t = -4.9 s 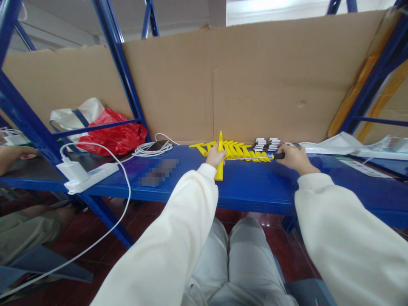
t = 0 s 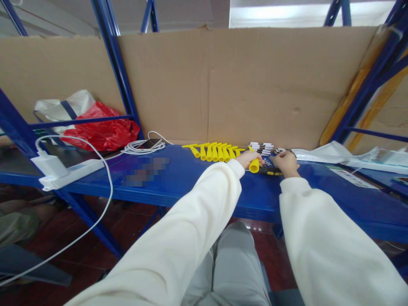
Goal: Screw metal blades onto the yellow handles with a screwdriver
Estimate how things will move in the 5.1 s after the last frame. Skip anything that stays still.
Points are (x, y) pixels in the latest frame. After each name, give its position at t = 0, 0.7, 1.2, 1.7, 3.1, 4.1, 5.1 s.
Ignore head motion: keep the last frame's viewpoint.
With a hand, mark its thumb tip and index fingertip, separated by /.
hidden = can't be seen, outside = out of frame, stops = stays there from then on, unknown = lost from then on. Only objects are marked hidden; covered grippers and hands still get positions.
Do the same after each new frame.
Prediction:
black and yellow screwdriver: (266, 172) (252, 171) (253, 158) (257, 154) (259, 151) stops
right hand: (276, 158)/(273, 156) (262, 176)/(262, 174) (267, 159)/(265, 155) (271, 157)/(269, 153) (271, 155)/(270, 151) stops

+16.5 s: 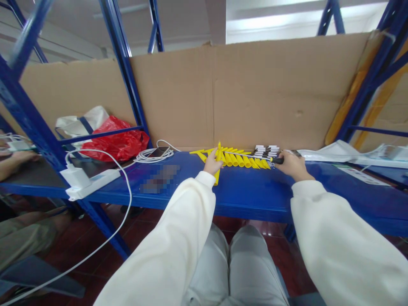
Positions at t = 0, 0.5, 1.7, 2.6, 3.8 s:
black and yellow screwdriver: (263, 158) (261, 166) (255, 170) stops
yellow T-shaped plastic handle: (218, 163) (218, 162) (244, 166) (249, 165) (251, 166)
left hand: (222, 162)/(218, 146) (226, 161)/(218, 144) (246, 173)/(254, 156) (250, 173)/(259, 154) (253, 173)/(259, 156)
right hand: (275, 163)/(276, 160) (275, 168)/(274, 165) (252, 160)/(256, 161) (257, 158)/(260, 161) (259, 159)/(261, 161)

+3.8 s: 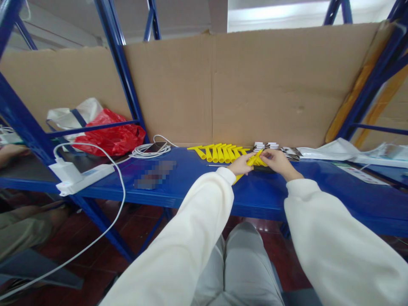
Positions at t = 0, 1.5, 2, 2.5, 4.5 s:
yellow T-shaped plastic handle: (249, 163) (252, 165) (255, 161) (258, 158) (249, 158)
left hand: (251, 170)/(258, 153) (259, 167)/(262, 148) unknown
right hand: (257, 157)/(259, 158) (276, 161)/(277, 162) (289, 150)/(286, 150) (279, 152)/(280, 153) (283, 157)/(285, 159)

